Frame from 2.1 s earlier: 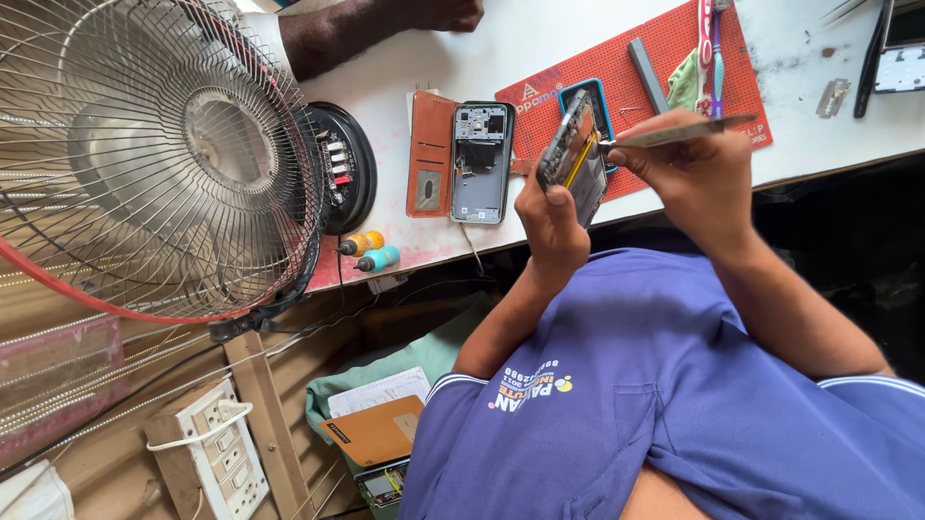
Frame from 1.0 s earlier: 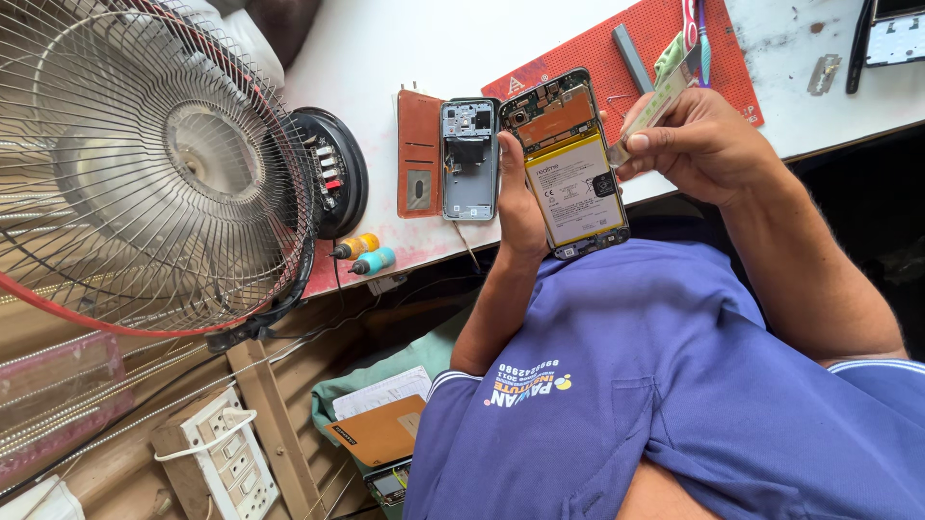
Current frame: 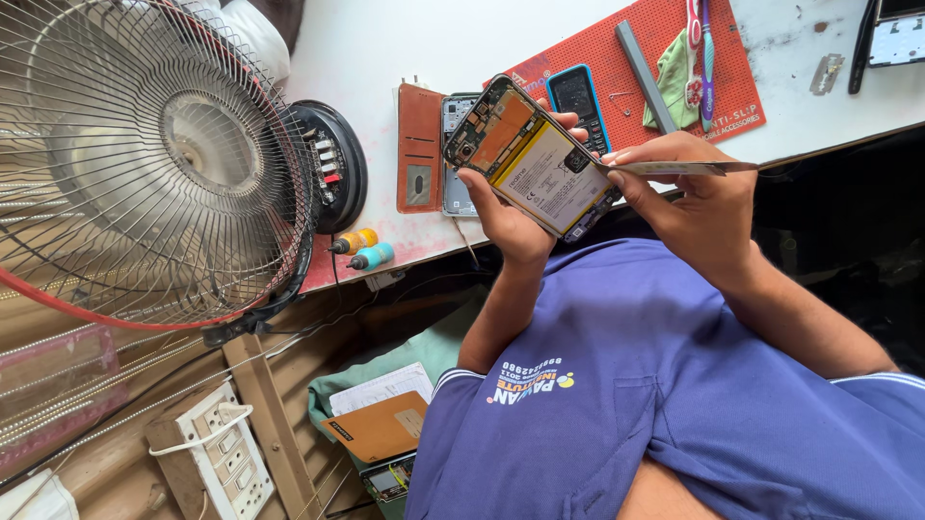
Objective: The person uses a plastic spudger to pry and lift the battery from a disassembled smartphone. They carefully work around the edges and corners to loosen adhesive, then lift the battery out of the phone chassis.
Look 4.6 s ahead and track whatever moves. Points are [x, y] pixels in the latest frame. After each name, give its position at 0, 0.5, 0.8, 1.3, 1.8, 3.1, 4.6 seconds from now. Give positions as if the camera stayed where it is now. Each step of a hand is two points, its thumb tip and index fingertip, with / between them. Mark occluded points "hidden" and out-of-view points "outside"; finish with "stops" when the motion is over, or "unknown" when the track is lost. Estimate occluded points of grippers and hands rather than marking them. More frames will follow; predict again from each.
opened smartphone with yellow-edged battery: [532, 159] [546, 164] [545, 163] [551, 161] [553, 155] [562, 158] [533, 138]
flat pry tool with printed wrap: [679, 169] [670, 150] [666, 119] [653, 127] [655, 122] [682, 134] [670, 210]
left hand: [456, 175]/[534, 116] [490, 194]/[552, 122] [471, 164]/[557, 118] [471, 146]/[568, 115] [473, 138]/[568, 108] [517, 180]/[571, 116] [447, 186]/[523, 80]
right hand: [616, 174]/[619, 156] [615, 170]/[619, 151] [628, 169]/[621, 152] [639, 163]/[624, 153] [637, 157]/[622, 147] [619, 149]/[626, 131] [594, 219]/[601, 198]

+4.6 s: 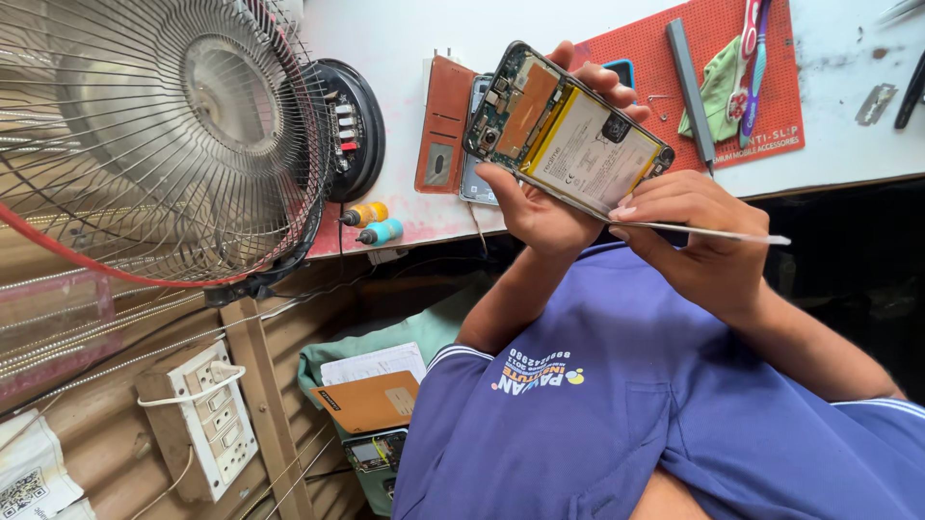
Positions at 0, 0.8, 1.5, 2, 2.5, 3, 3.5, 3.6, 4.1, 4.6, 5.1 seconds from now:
opened smartphone with yellow-edged battery: [567, 137] [585, 128] [563, 145] [562, 152] [562, 154] [579, 150] [569, 140] [568, 142] [581, 145] [596, 143] [577, 149]
flat pry tool with printed wrap: [697, 231] [674, 186] [656, 247] [653, 258] [721, 205] [714, 198] [679, 220] [669, 233] [683, 239] [725, 226] [789, 198]
left hand: [471, 175]/[565, 74] [519, 166]/[589, 69] [501, 196]/[519, 85] [519, 210]/[507, 94] [509, 219]/[518, 86] [523, 207]/[547, 80] [517, 177]/[542, 76] [518, 183]/[534, 78] [562, 215]/[532, 92] [584, 227]/[546, 86] [551, 237]/[526, 90]
right hand: [616, 229]/[628, 209] [631, 207]/[636, 185] [616, 199]/[618, 191] [624, 207]/[623, 199] [635, 214]/[652, 193] [630, 210]/[638, 190] [606, 205]/[619, 190] [602, 198]/[621, 189] [641, 191]/[652, 181] [653, 196]/[669, 187] [685, 190]/[702, 171]

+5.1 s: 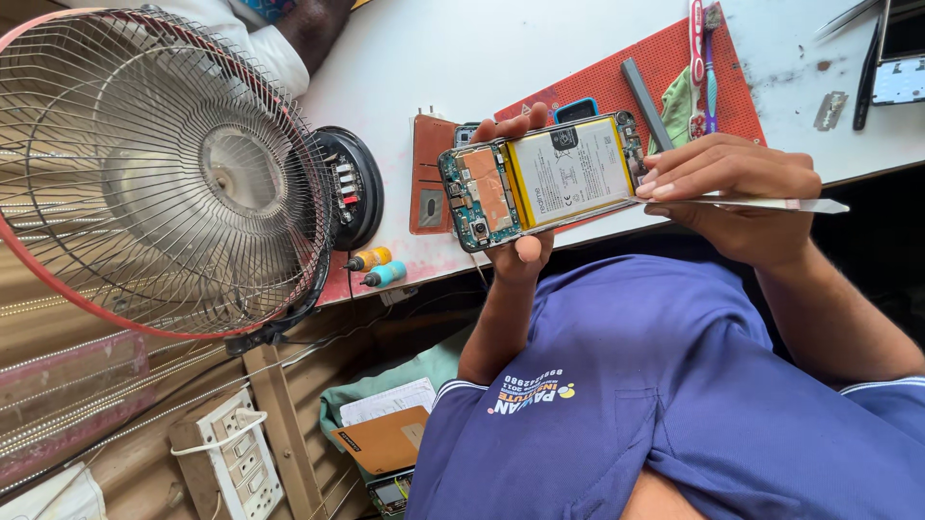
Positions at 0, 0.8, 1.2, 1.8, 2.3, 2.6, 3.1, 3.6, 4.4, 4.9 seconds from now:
opened smartphone with yellow-edged battery: [543, 179] [569, 176] [573, 181] [571, 198] [584, 211] [586, 218] [589, 220] [590, 220] [571, 191] [535, 191]
flat pry tool with printed wrap: [740, 202] [719, 182] [679, 205] [688, 225] [711, 249] [712, 261] [708, 263] [702, 268] [700, 220] [831, 181]
left hand: [529, 261]/[494, 133] [568, 249]/[538, 121] [603, 248]/[547, 138] [610, 280]/[540, 159] [635, 303]/[547, 186] [643, 313]/[546, 200] [650, 309]/[545, 207] [651, 304]/[543, 208] [596, 267]/[538, 152] [534, 268]/[496, 145]
right hand: [647, 205]/[658, 187] [665, 219]/[650, 198] [645, 215]/[634, 192] [649, 218]/[643, 195] [636, 223]/[655, 205] [640, 215]/[662, 210] [648, 210]/[670, 209] [648, 215]/[669, 209] [651, 214]/[653, 196] [840, 170]/[835, 157]

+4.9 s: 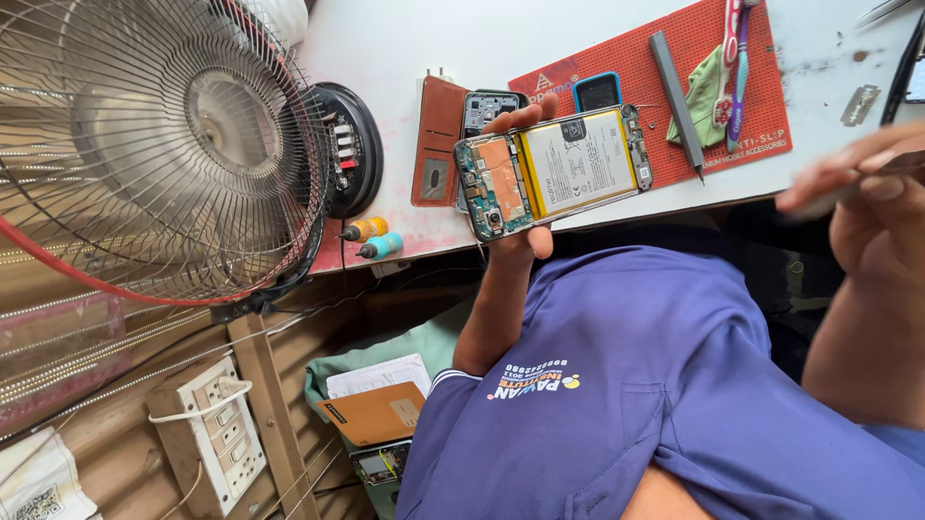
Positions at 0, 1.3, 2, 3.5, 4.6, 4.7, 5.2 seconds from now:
opened smartphone with yellow-edged battery: [552, 170] [590, 193] [596, 186] [585, 180] [560, 171] [549, 169] [548, 169]
flat pry tool with printed wrap: [860, 182] [717, 241] [713, 205] [676, 263] [723, 170] [726, 176] [728, 197]
left hand: [544, 252]/[513, 118] [568, 291]/[548, 145] [599, 268]/[578, 130] [628, 245]/[540, 156] [583, 237]/[523, 124] [551, 238]/[501, 120] [553, 245]/[497, 125]
right hand: [871, 171]/[869, 158] [635, 249]/[641, 232] [646, 221]/[655, 209] [631, 225]/[651, 213] [680, 179]/[692, 169] [658, 189]/[676, 175] [648, 197]/[663, 179]

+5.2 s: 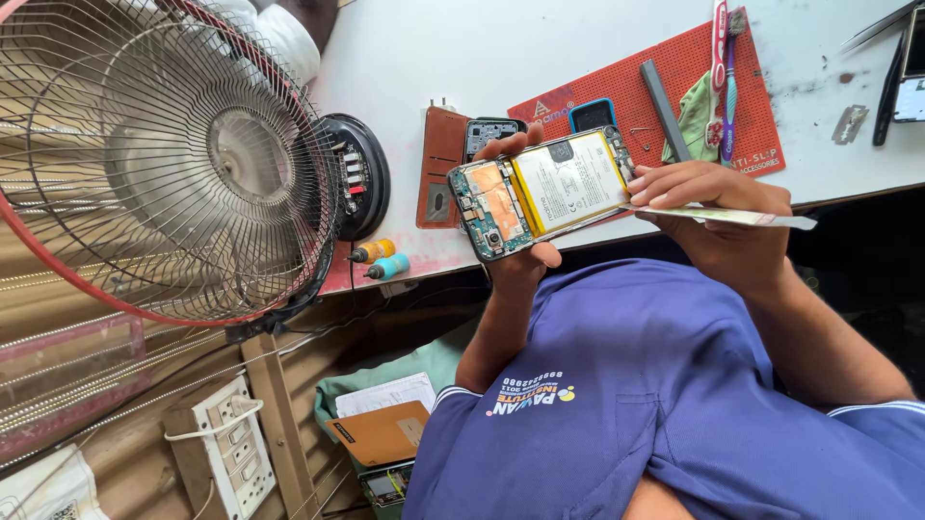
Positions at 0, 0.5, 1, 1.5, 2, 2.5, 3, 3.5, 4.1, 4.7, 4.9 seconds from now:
opened smartphone with yellow-edged battery: [543, 191] [559, 185] [568, 188] [581, 197] [585, 175] [552, 161] [564, 161] [627, 187] [606, 178] [617, 179] [616, 175]
flat pry tool with printed wrap: [718, 215] [705, 198] [702, 220] [728, 190] [724, 149] [737, 113] [666, 242] [710, 137] [783, 151] [752, 159] [732, 170]
left hand: [550, 264]/[495, 150] [598, 251]/[542, 149] [603, 247]/[524, 161] [614, 248]/[533, 176] [620, 208]/[550, 152] [514, 198]/[490, 147] [506, 185]/[506, 144] [598, 235]/[574, 181] [604, 200]/[585, 166] [624, 211]/[603, 168] [628, 212]/[608, 172]
right hand: [642, 216]/[654, 199] [650, 202]/[656, 191] [633, 202]/[666, 192] [666, 197]/[689, 188] [699, 154]/[722, 153] [756, 139]/[760, 133] [659, 265]/[650, 258] [670, 154]/[664, 132] [713, 165]/[708, 143] [671, 159]/[692, 137] [661, 157]/[683, 139]

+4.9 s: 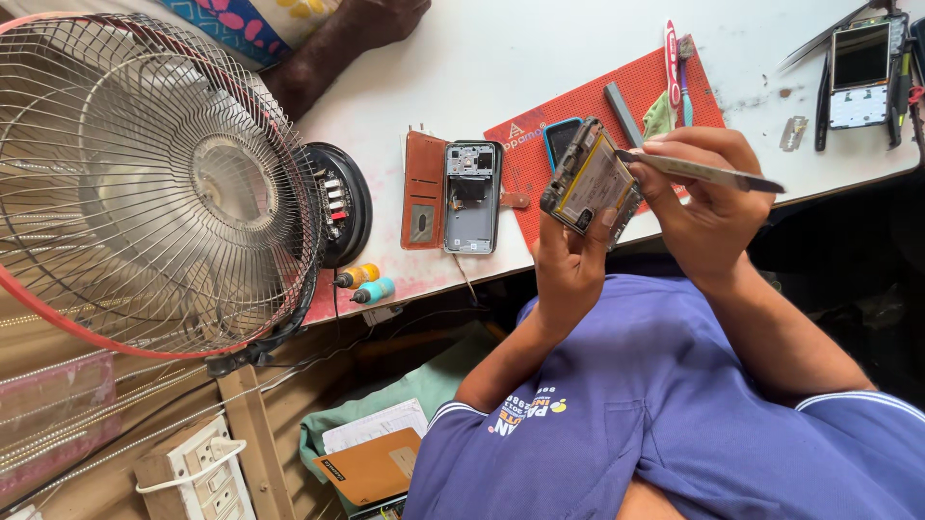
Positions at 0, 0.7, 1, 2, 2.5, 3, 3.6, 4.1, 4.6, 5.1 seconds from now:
opened smartphone with yellow-edged battery: [593, 185] [585, 183] [582, 187] [570, 197] [576, 202] [578, 202] [567, 192] [542, 207] stops
flat pry tool with printed wrap: [699, 172] [673, 182] [662, 174] [669, 115] [662, 119] [657, 120] [669, 124] [679, 207] [681, 219] [669, 159]
left hand: [607, 219]/[585, 183] [594, 211]/[575, 183] [592, 212]/[569, 179] [552, 214]/[564, 186] [541, 205]/[568, 179] [536, 199]/[567, 179] [551, 199]/[547, 162] [561, 217]/[525, 163] [566, 219]/[538, 171] [551, 204]/[543, 169]
right hand: [634, 164]/[652, 146] [621, 169]/[633, 153] [616, 166]/[626, 148] [631, 165]/[622, 149] [644, 155]/[630, 151] [647, 151]/[631, 156] [615, 157]/[622, 137] [611, 206]/[625, 193] [614, 208]/[624, 190] [616, 197]/[615, 180]

